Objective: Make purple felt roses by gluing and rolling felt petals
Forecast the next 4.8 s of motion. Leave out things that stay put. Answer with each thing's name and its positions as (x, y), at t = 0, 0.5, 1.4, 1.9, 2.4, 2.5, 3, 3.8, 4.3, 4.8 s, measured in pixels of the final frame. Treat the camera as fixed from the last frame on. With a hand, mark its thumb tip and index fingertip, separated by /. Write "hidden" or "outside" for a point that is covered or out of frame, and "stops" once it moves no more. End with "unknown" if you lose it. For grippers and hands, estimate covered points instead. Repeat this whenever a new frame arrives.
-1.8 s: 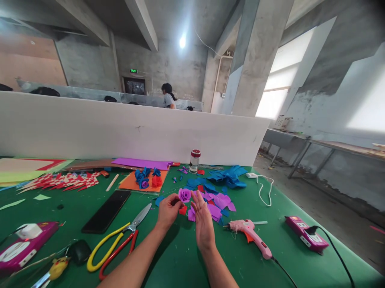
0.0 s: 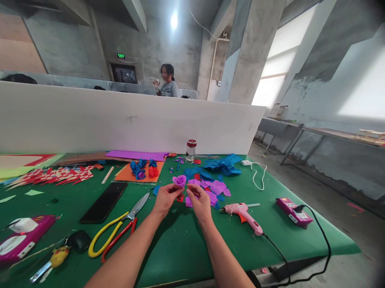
purple felt petal: hidden hidden hidden (201, 184) (193, 179) (194, 180) (191, 179) (193, 179) (190, 180) (195, 183)
left hand: (186, 190)/(184, 191) (184, 187)/(181, 188) (182, 187)/(180, 189) (182, 188)/(179, 190) (181, 187)/(179, 190) (182, 188)/(180, 190) (183, 187)/(181, 189) (185, 187)/(183, 188) (184, 188)/(182, 189) (178, 184)/(177, 184)
right hand: (187, 191)/(186, 187) (194, 185)/(193, 181) (204, 191)/(203, 191) (206, 184)/(203, 182) (193, 178)/(194, 179) (192, 180)/(194, 181) (191, 180)/(195, 182) (190, 181)/(189, 187) (187, 184)/(185, 187) (197, 184)/(198, 189)

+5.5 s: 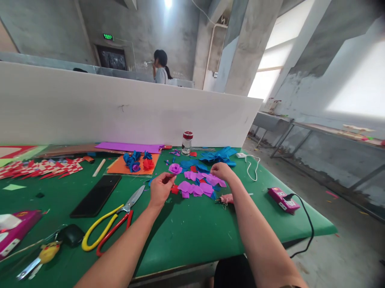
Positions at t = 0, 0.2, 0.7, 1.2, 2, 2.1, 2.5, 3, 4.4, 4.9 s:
purple felt rose: (175, 169) (174, 169) (176, 169) (176, 169) (176, 170) (176, 170) (174, 169) (175, 166) (178, 173) (163, 167)
purple felt petal: hidden hidden hidden hidden hidden hidden hidden hidden (188, 182) (178, 174)
left hand: (176, 177)/(175, 178) (176, 177)/(174, 178) (176, 178)/(175, 179) (176, 178)/(175, 179) (176, 178)/(175, 180) (176, 178)/(175, 180) (174, 178)/(174, 179) (176, 175)/(176, 178) (184, 183)/(180, 183) (170, 174)/(166, 175)
right hand: (214, 172)/(212, 174) (218, 170)/(216, 172) (216, 174)/(217, 171) (218, 173)/(214, 171) (201, 172)/(196, 172) (200, 171)/(195, 171) (195, 171)/(192, 170) (184, 172)/(186, 169) (189, 184)/(189, 184) (182, 174)/(181, 173)

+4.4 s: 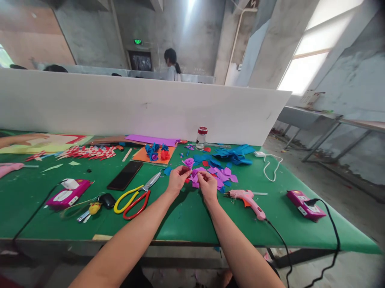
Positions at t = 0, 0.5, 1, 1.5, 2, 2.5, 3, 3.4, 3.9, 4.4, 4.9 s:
purple felt rose: (188, 162) (175, 156) (178, 159) (175, 156) (179, 161) (189, 162) (184, 157) (185, 160) (183, 160) (189, 163) (188, 164)
purple felt petal: (196, 172) (188, 163) (184, 168) (186, 170) (186, 172) (190, 173) (198, 161) (198, 160) (195, 161) stops
left hand: (192, 172)/(189, 172) (181, 163)/(177, 164) (183, 168)/(180, 168) (180, 165)/(178, 165) (183, 169)/(181, 169) (190, 171)/(186, 171) (190, 165)/(186, 166) (193, 167)/(188, 168) (192, 168)/(188, 167) (193, 169)/(191, 166) (188, 170)/(189, 170)
right hand: (197, 173)/(197, 174) (191, 164)/(191, 163) (186, 172)/(184, 170) (188, 169)/(188, 170) (190, 169)/(189, 170) (188, 175)/(189, 176) (198, 163)/(200, 165) (199, 163)/(200, 164) (197, 163)/(198, 165) (194, 163)/(195, 166) (194, 164)/(192, 166)

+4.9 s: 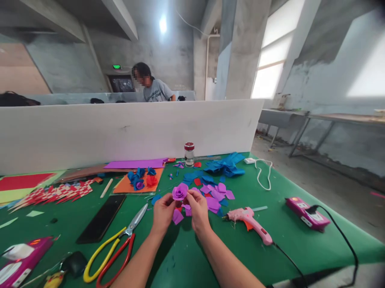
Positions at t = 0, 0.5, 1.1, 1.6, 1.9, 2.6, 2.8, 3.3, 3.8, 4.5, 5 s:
right hand: (185, 192)/(184, 194) (188, 191)/(184, 197) (187, 192)/(183, 194) (187, 192)/(183, 196) (187, 191)/(184, 193) (187, 190)/(184, 194) (188, 190)/(185, 195) (187, 191)/(183, 195) (198, 186)/(183, 191) (195, 188)/(182, 194) (191, 190)/(185, 203)

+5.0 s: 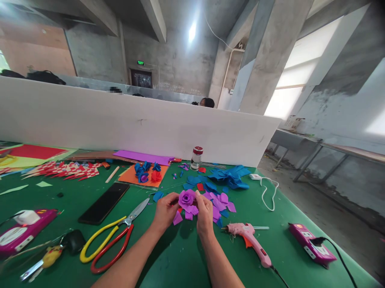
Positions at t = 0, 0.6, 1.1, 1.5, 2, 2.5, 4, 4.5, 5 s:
purple felt rose: (186, 198) (181, 190) (172, 180) (182, 188) (186, 190) (192, 205) (189, 207) stops
pink hot glue gun: (248, 236) (248, 236) (248, 236) (248, 236) (248, 236) (248, 236) (214, 236) (211, 232) (209, 232)
purple felt petal: (192, 194) (191, 194) (183, 204) (182, 211) (187, 215) (191, 226) (187, 231) stops
left hand: (182, 201)/(186, 202) (186, 199)/(186, 197) (182, 195)/(180, 196) (184, 210)/(184, 206) (187, 215)/(187, 212) (192, 223)/(189, 221) (185, 226)/(185, 226) stops
right hand: (198, 192)/(190, 204) (198, 190)/(193, 201) (186, 197)/(186, 209) (184, 204)/(185, 210) (188, 216)/(189, 217) (261, 233)/(263, 239) (217, 245)/(216, 239) (215, 243)/(214, 235) (214, 245)/(211, 235)

